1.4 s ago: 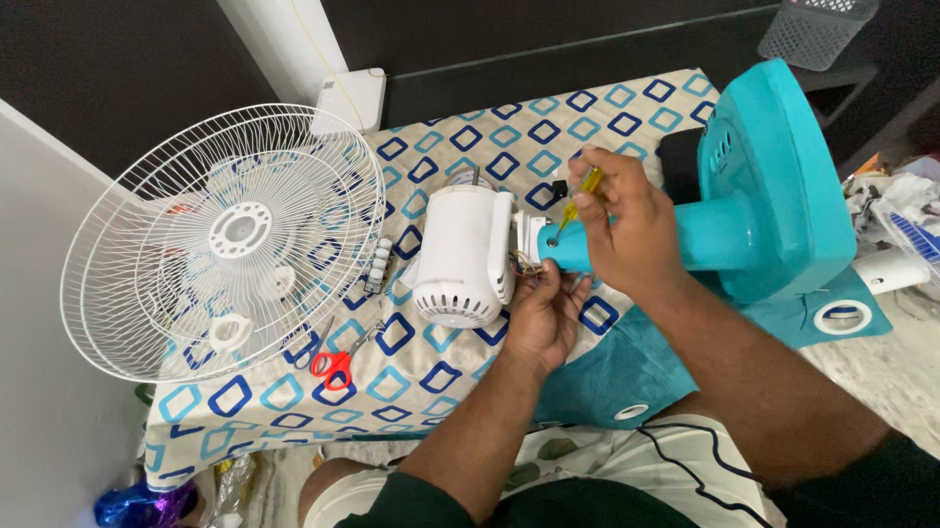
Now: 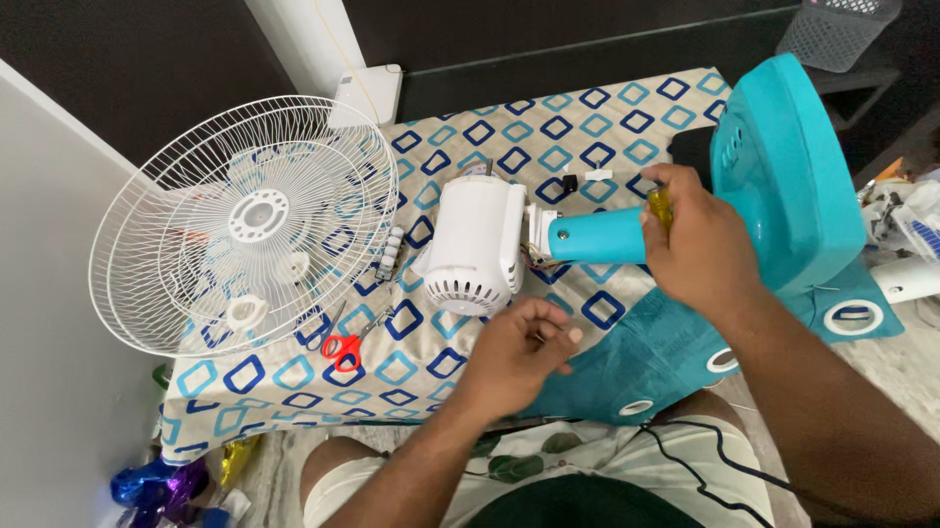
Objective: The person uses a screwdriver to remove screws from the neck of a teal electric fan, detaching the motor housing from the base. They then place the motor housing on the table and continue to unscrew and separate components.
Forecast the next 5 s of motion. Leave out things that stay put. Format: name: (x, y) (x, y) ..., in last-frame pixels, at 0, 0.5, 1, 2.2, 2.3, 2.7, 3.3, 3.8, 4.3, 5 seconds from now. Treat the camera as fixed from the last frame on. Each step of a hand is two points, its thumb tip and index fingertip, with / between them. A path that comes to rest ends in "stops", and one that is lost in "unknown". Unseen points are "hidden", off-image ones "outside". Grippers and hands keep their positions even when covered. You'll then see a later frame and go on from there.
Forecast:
teal fan body with white motor housing: (683, 235) (671, 236) (671, 249) (696, 194) (695, 196) (694, 211) (688, 221) (680, 217) (677, 211) (660, 200)
yellow screwdriver: (661, 208) (765, 206) hidden (767, 200) (770, 204) (762, 212) (751, 238) (743, 223) (738, 246) (591, 297)
left hand: (581, 332)/(572, 323) (510, 211)/(428, 177) (507, 218)/(460, 185) (534, 243)/(478, 213) (529, 249)/(476, 216) (506, 298)/(474, 200) (512, 323)/(473, 260) (504, 306)/(479, 260) (504, 310)/(480, 259) (368, 360)/(354, 345)
right hand: (649, 220)/(653, 177) (659, 294)/(636, 201) (654, 291)/(618, 224) (645, 211)/(650, 178) (645, 207)/(654, 180) (646, 214)/(641, 192) (623, 243)/(633, 222) (624, 240)/(628, 216) (635, 243)/(632, 223) (576, 305)/(580, 289)

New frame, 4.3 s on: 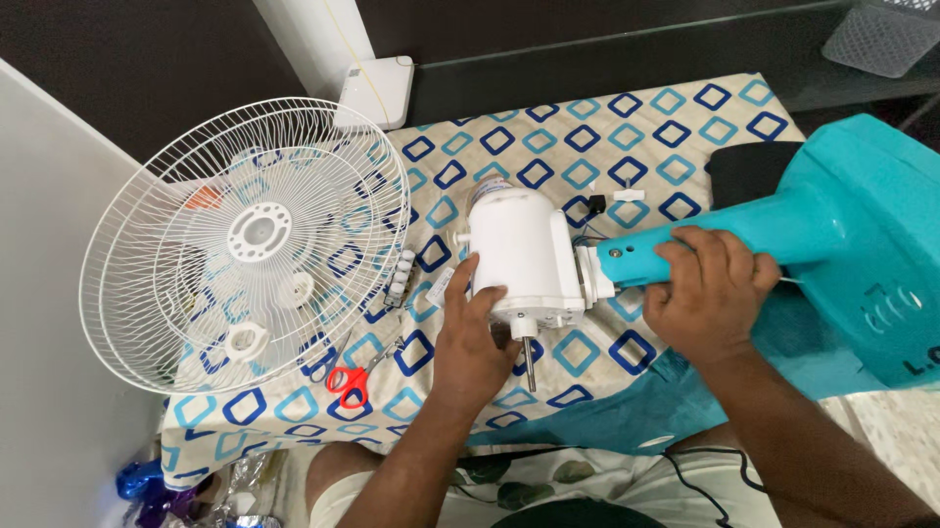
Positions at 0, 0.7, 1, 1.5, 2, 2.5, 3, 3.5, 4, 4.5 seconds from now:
teal fan body with white motor housing: (720, 241) (703, 230) (703, 230) (703, 230) (703, 230) (703, 230) (703, 230) (715, 240) (744, 228) (745, 229)
yellow screwdriver: (786, 280) (614, 324) (601, 328) (622, 314) stops
small white wing knob screw: (629, 195) (629, 195) (629, 195) (629, 195) (629, 195) (622, 191) (616, 186) (639, 181) (640, 205) (625, 222)
left hand: (523, 337)/(499, 286) (377, 390)/(363, 376) (352, 399)/(335, 387) (362, 405)/(321, 372) (352, 403)/(317, 381) (448, 342)/(433, 323) (446, 315)/(433, 289) (612, 303)/(585, 198) (592, 305)/(607, 228) (594, 299)/(600, 238)
right hand: (667, 269)/(666, 248) (600, 332)/(604, 315) (594, 315)/(621, 321) (434, 383)/(401, 339) (440, 410)/(397, 353) (579, 180)/(565, 153) (629, 209)/(610, 187) (635, 198)/(639, 172) (636, 217)/(653, 194) (620, 238)/(629, 221)

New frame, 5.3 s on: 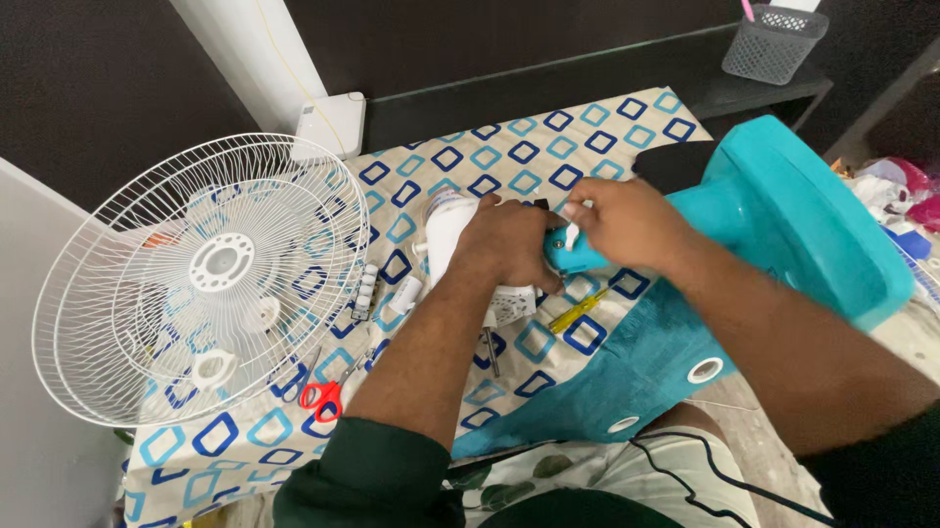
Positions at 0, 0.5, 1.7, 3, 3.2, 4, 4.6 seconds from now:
right hand: (568, 217)/(572, 209) (565, 226)/(600, 234) (569, 212)/(595, 216) (559, 244)/(583, 232) (561, 218)/(601, 238) (567, 250)/(581, 223) (559, 243)/(575, 224)

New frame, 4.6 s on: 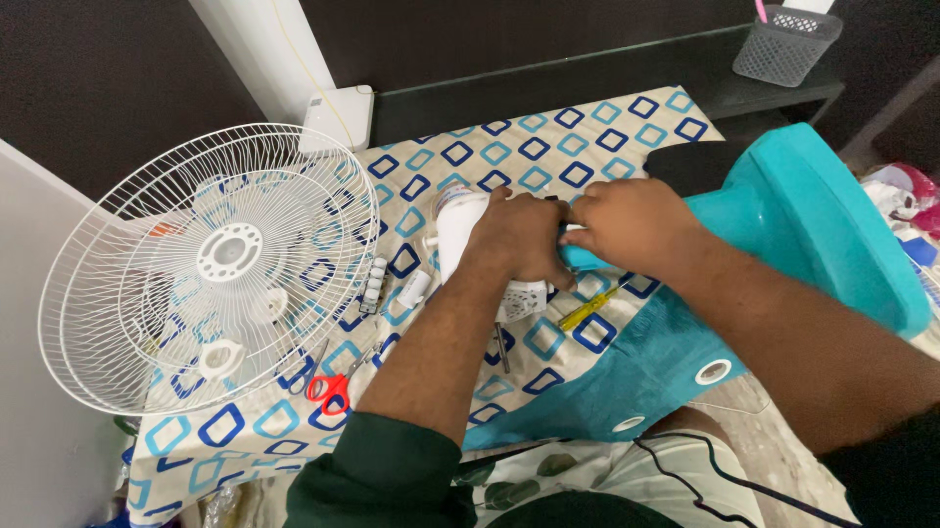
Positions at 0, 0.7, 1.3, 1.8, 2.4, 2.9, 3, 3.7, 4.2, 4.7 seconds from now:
small white wing knob screw: (574, 229) hidden hidden (589, 223) (587, 236) (580, 228) (583, 228) (583, 221) (587, 228) (604, 220)
left hand: (564, 295)/(565, 234) (564, 295)/(567, 231) (563, 297)/(562, 242) (563, 298)/(566, 230) (567, 299)/(568, 229) (563, 296)/(567, 233) (566, 296)/(568, 232) (563, 297)/(563, 229) (563, 298)/(564, 229) (575, 270)/(583, 197)
right hand: (570, 237)/(586, 218) (575, 224)/(601, 252) (568, 230)/(584, 221) (580, 238)/(592, 215) (583, 229)/(594, 216) (594, 266)/(580, 221) (603, 258)/(586, 217) (581, 243)/(603, 221) (586, 261)/(574, 213) (615, 290)/(626, 244)

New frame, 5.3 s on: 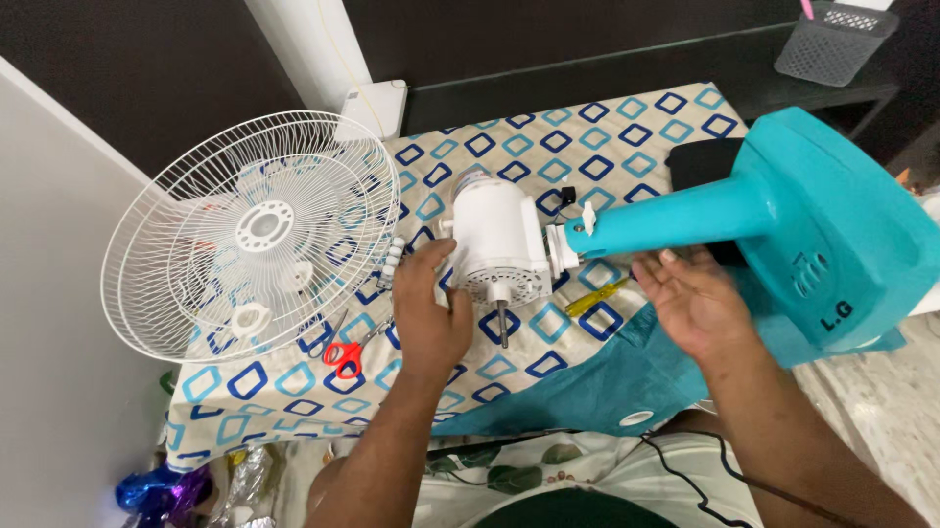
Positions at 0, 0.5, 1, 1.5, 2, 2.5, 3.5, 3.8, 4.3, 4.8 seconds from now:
teal fan body with white motor housing: (687, 216) (691, 212) (703, 202) (692, 210) (678, 196) (675, 198) (669, 183) (673, 190) (673, 190) (681, 189)
yellow screwdriver: (596, 296) (596, 296) (596, 296) (596, 296) (596, 296) (596, 296) (600, 302) (679, 202) (632, 149) (593, 146)
left hand: (458, 289)/(457, 242) (522, 313)/(536, 287) (524, 250)/(521, 234) (514, 186)/(499, 203) (493, 163)/(487, 186) (483, 164)/(472, 184) (522, 199)/(511, 171) (615, 256)/(609, 250) (592, 267)/(580, 234) (591, 266)/(582, 229)
right hand: (667, 257)/(673, 224) (665, 255)/(660, 225) (673, 228)/(665, 212) (677, 215)/(653, 210) (655, 213)/(639, 203) (648, 208)/(642, 199) (607, 312)/(598, 290) (661, 221)/(668, 188) (621, 156)/(659, 106) (583, 151)/(603, 108)

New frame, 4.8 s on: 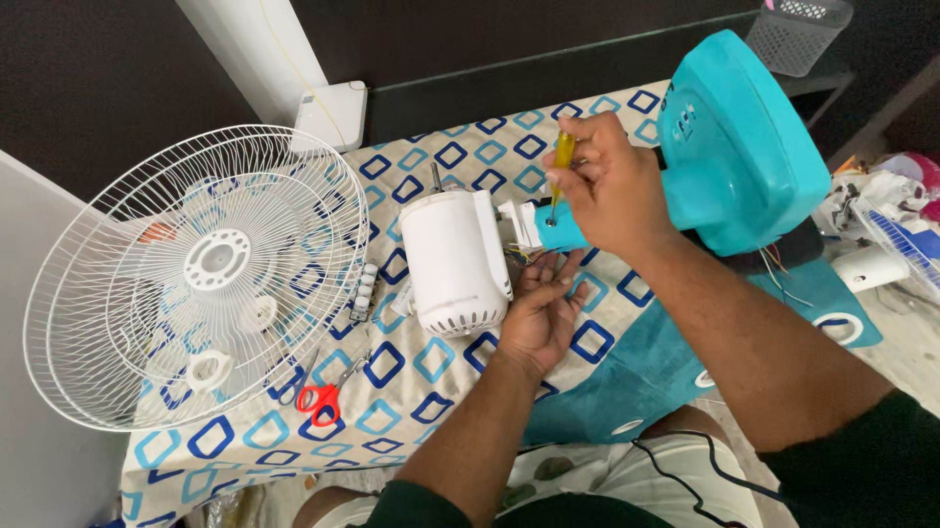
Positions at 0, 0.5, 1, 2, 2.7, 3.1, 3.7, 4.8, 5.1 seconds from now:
teal fan body with white motor housing: (654, 208) (657, 210) (666, 211) (670, 214) (673, 212) (674, 211) (671, 210) stops
yellow screwdriver: (560, 169) (559, 176) (574, 173) (579, 167) (571, 170) (571, 170) (572, 168) (563, 169) (583, 167)
right hand: (550, 171)/(567, 127) (556, 167)/(556, 136) (554, 172)/(584, 143) (559, 168)/(586, 135) (560, 161)/(570, 128) (557, 157)/(578, 131) (572, 165)/(575, 125) (559, 171)/(563, 124) (559, 170)/(587, 129)

